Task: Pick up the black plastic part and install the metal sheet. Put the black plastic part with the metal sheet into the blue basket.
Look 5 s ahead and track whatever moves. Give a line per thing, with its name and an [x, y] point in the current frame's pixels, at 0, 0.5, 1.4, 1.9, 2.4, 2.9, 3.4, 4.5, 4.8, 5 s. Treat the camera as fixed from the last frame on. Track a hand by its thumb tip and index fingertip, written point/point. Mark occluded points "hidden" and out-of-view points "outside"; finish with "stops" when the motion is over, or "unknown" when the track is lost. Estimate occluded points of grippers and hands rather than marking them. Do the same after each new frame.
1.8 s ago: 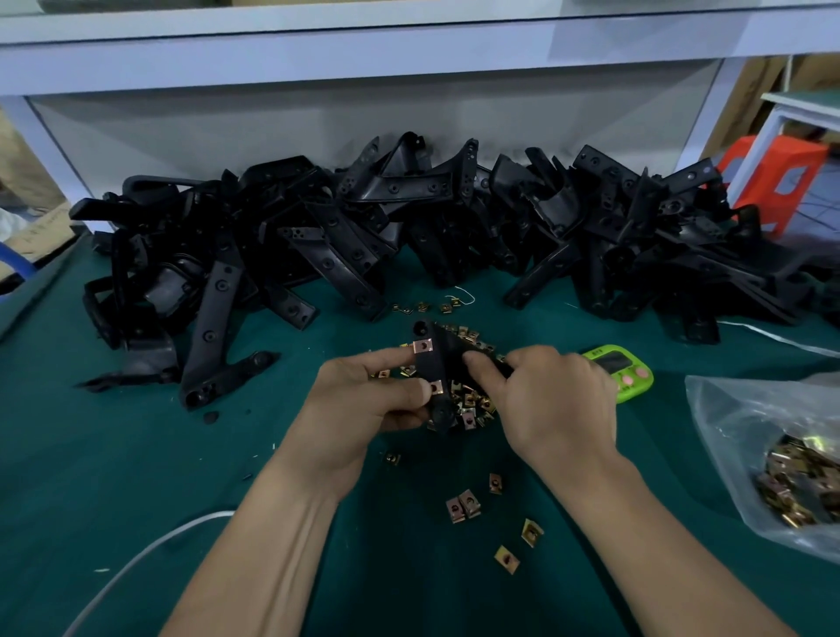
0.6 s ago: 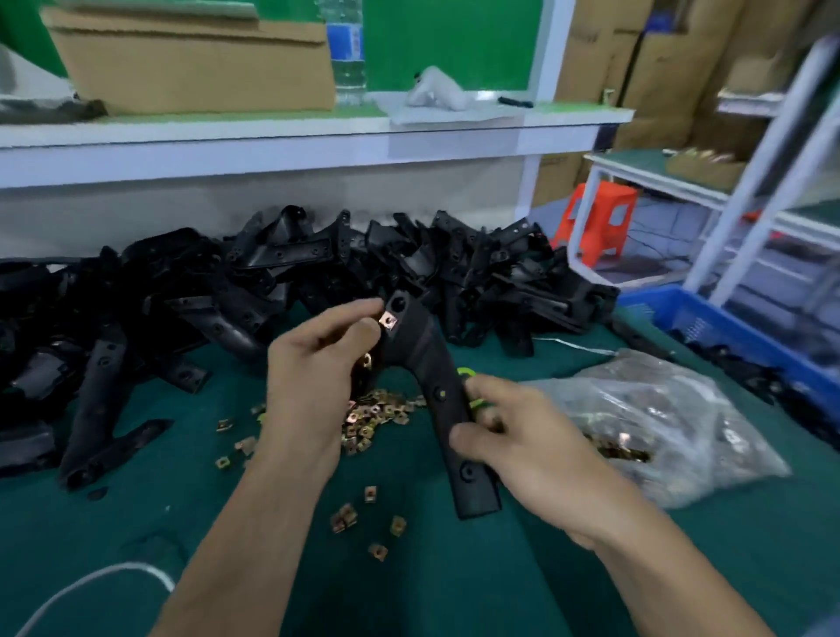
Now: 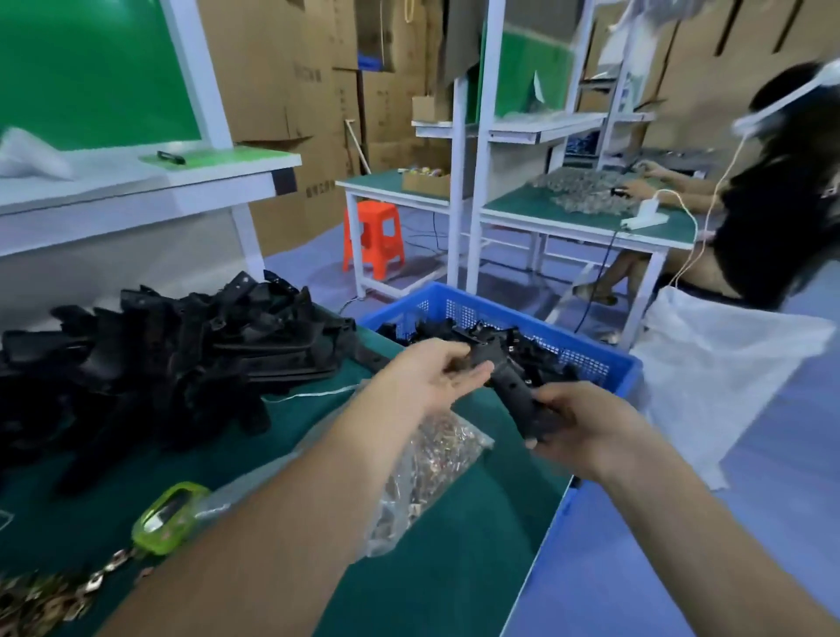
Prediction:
left hand: [475, 351]/[476, 353] [438, 345]/[434, 347] outside outside outside outside outside outside outside outside
right hand: [524, 396]/[513, 396] [452, 384]/[434, 373] [21, 542]/outside outside outside outside outside outside outside/[23, 636] outside/[26, 636]

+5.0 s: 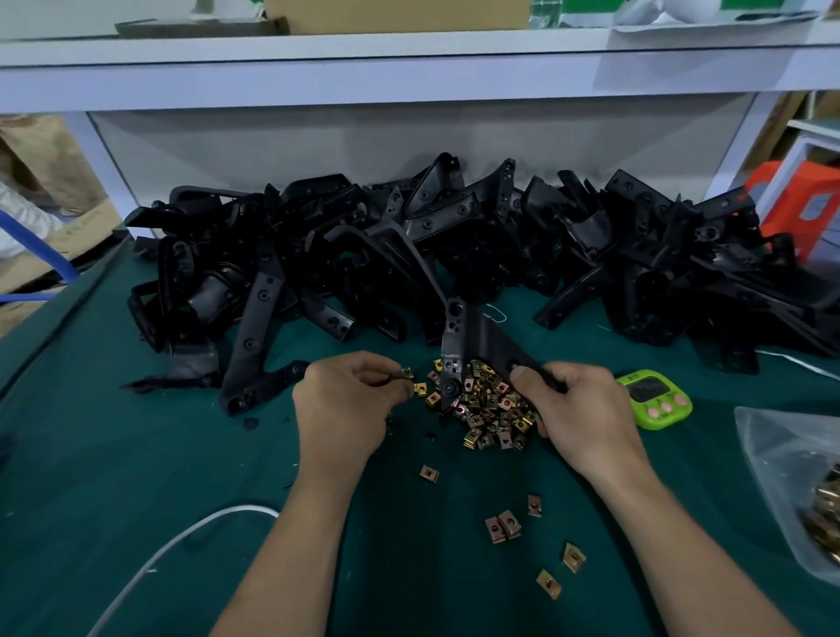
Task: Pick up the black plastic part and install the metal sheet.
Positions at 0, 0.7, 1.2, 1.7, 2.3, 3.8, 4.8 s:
black plastic bracket: [486, 343] [484, 359] [483, 361] [479, 367] [475, 373] [459, 386] [488, 341]
brass metal clip: [399, 376] [428, 364] [416, 355] [430, 365] [431, 370] [420, 387] [456, 321]
left hand: [415, 381]/[403, 373] [434, 375]/[430, 356] [410, 353]/[416, 344] [423, 362]/[426, 347] [431, 368]/[428, 360] [428, 393]/[428, 367] [431, 398]/[421, 392]
right hand: [514, 365]/[542, 414] [516, 374]/[556, 415] [517, 376]/[556, 419] [513, 382]/[553, 422] [509, 389]/[551, 421] [491, 408]/[532, 437] [509, 368]/[544, 417]

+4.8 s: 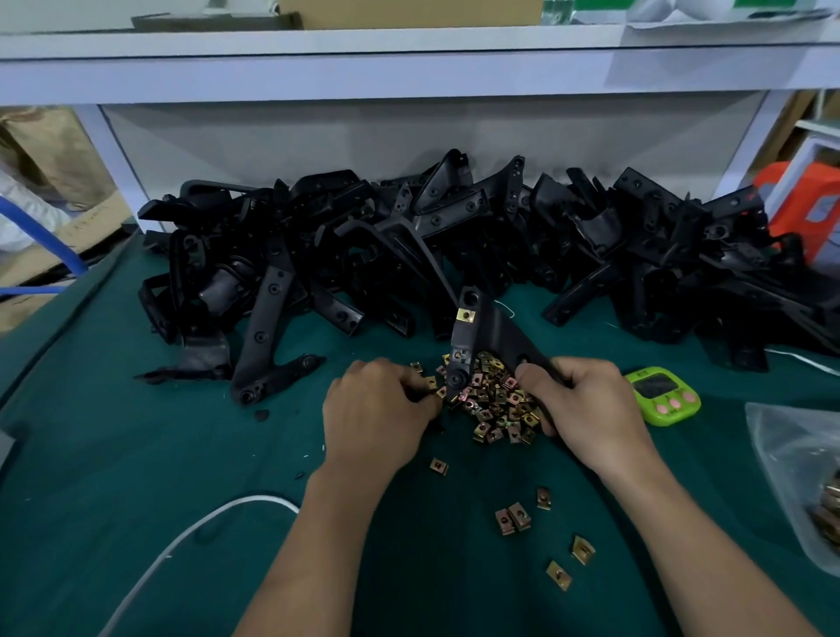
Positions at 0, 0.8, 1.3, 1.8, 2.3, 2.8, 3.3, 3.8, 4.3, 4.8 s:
black plastic bracket: [499, 335] [507, 330] [507, 330] [498, 343] [496, 347] [499, 353] [493, 356] [497, 359] [495, 353] [497, 345]
brass metal clip: [466, 315] [477, 308] [477, 308] [462, 329] [462, 337] [464, 349] [459, 352] [464, 352] [462, 342] [455, 331]
brass metal clip: [432, 385] [452, 354] [443, 355] [449, 368] [449, 377] [454, 389] [462, 395] [464, 398] [469, 386] hidden
left hand: [441, 392]/[431, 386] [449, 357]/[452, 344] [442, 364]/[444, 341] [447, 370]/[447, 346] [451, 382]/[447, 358] [456, 396]/[453, 370] [462, 396]/[464, 375] [460, 389]/[471, 380] [461, 385]/[461, 372] [478, 361]/[458, 313]
right hand: [518, 363]/[553, 411] [525, 358]/[552, 413] [526, 358]/[552, 411] [519, 368]/[552, 416] [521, 372]/[566, 410] [525, 376]/[566, 416] [519, 380]/[555, 417] [522, 381]/[552, 423] [517, 375]/[548, 420] [512, 370]/[534, 404]

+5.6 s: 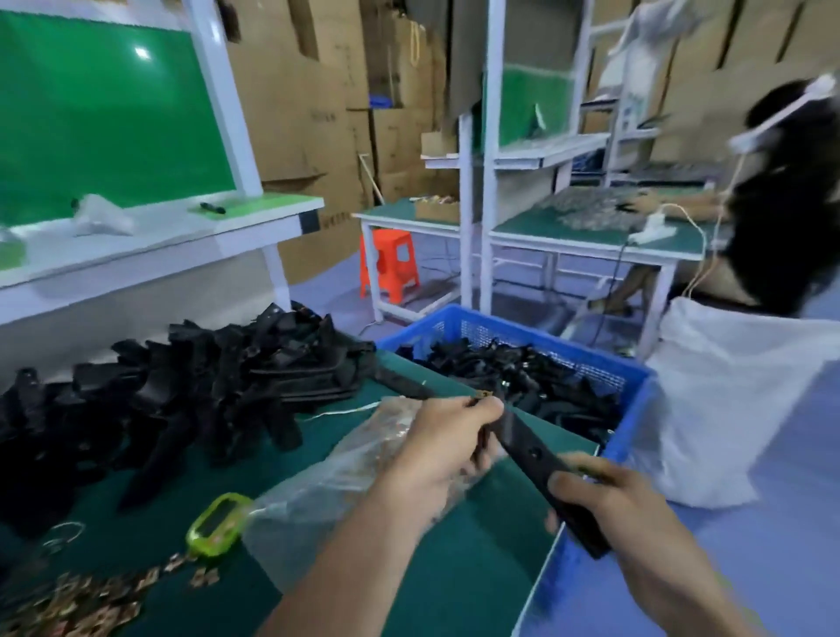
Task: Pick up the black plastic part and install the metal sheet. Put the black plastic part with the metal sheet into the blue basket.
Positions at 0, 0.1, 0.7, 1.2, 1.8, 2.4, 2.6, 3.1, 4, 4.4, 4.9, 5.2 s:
black plastic bracket: [532, 454] [564, 445] hidden hidden hidden hidden hidden hidden hidden hidden hidden hidden
black plastic bracket: outside outside outside outside outside outside outside outside [51, 601] [49, 603] [43, 606] [44, 607]
left hand: [492, 406]/[490, 433] [521, 408]/[528, 419] [496, 381]/[489, 375] [321, 390]/[336, 368] outside outside outside outside outside outside outside outside
right hand: [545, 487]/[539, 497] [577, 471]/[563, 471] [494, 411]/[497, 413] [326, 401]/[315, 399] [27, 542]/[45, 483] outside [13, 489]/[5, 508] outside/[13, 629] [80, 632]/[89, 615] outside/[78, 613] [78, 636]/[78, 624] outside/[83, 628]

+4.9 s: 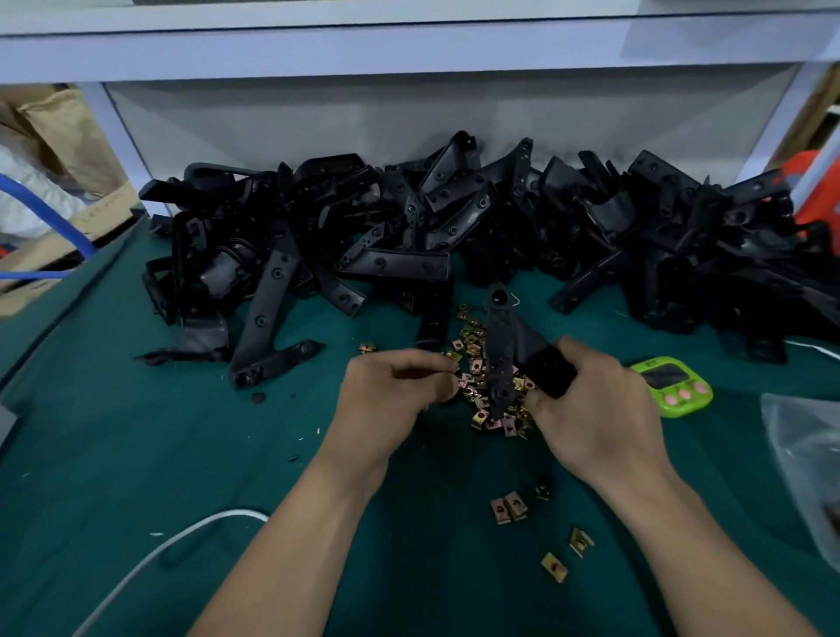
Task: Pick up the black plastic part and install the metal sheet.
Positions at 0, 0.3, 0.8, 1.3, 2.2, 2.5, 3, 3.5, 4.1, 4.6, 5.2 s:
black plastic bracket: [522, 344] [523, 346] [524, 348] [523, 347] [524, 352] [523, 354] [517, 363] [520, 368] [522, 375] [517, 372] [533, 361]
brass metal clip: [455, 377] [444, 350] [456, 360] [445, 354] [458, 351] [467, 355] [469, 359] [473, 362] [485, 372] [482, 363] [501, 343]
left hand: [456, 384]/[461, 369] [428, 342]/[451, 341] [474, 365]/[467, 365] [436, 360]/[465, 345] [451, 351]/[461, 358] [473, 359]/[477, 349] [465, 360]/[471, 348] [469, 362]/[471, 352] [476, 372]/[480, 368] [467, 354]/[479, 342] [434, 416]/[437, 400]
right hand: [530, 388]/[545, 380] [531, 391]/[549, 386] [530, 393]/[548, 387] [533, 392]/[552, 389] [541, 392]/[556, 387] [538, 397]/[555, 391] [545, 405]/[552, 397] [552, 404]/[555, 391] [572, 405]/[554, 392] [560, 406]/[550, 402] [560, 406]/[571, 401]

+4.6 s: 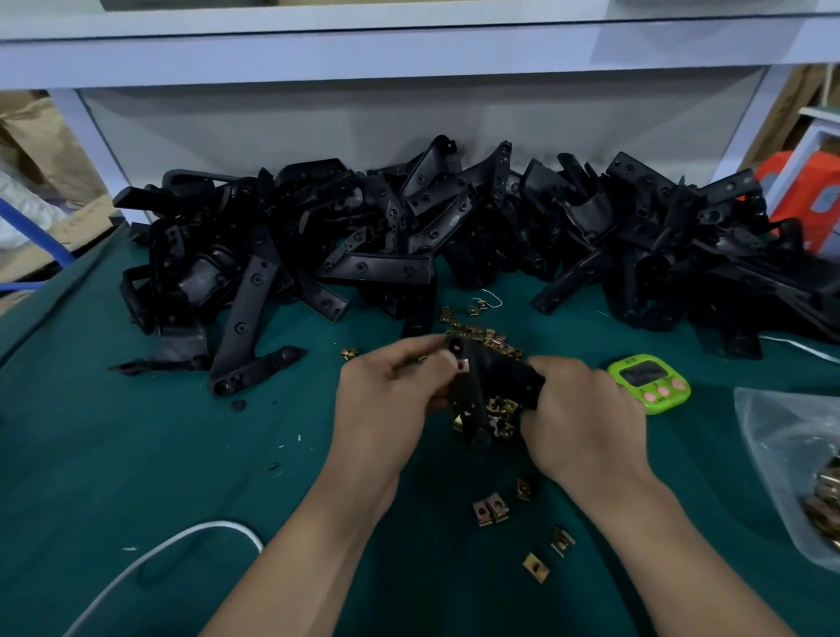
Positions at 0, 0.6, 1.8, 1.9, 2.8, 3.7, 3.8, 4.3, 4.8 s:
black plastic bracket: [495, 373] [512, 361] [517, 354] [516, 355] [505, 361] [626, 334] [729, 334] outside outside
brass metal clip: [462, 365] [482, 345] [486, 341] [485, 342] [473, 350] [585, 287] [679, 277] outside hidden
brass metal clip: hidden [404, 399] [473, 395] [475, 398] [488, 394] [581, 346] [665, 344] hidden hidden
left hand: [446, 356]/[458, 344] [415, 419]/[418, 404] [471, 394]/[479, 383] [471, 398]/[478, 386] [489, 403]/[506, 374] [573, 305]/[599, 292] [667, 294]/[707, 277] outside outside
right hand: [541, 406]/[530, 402] [541, 406]/[551, 400] [543, 396]/[545, 395] [541, 397]/[546, 394] [545, 398]/[551, 397] [639, 404]/[642, 356] [735, 416]/[734, 330] outside outside

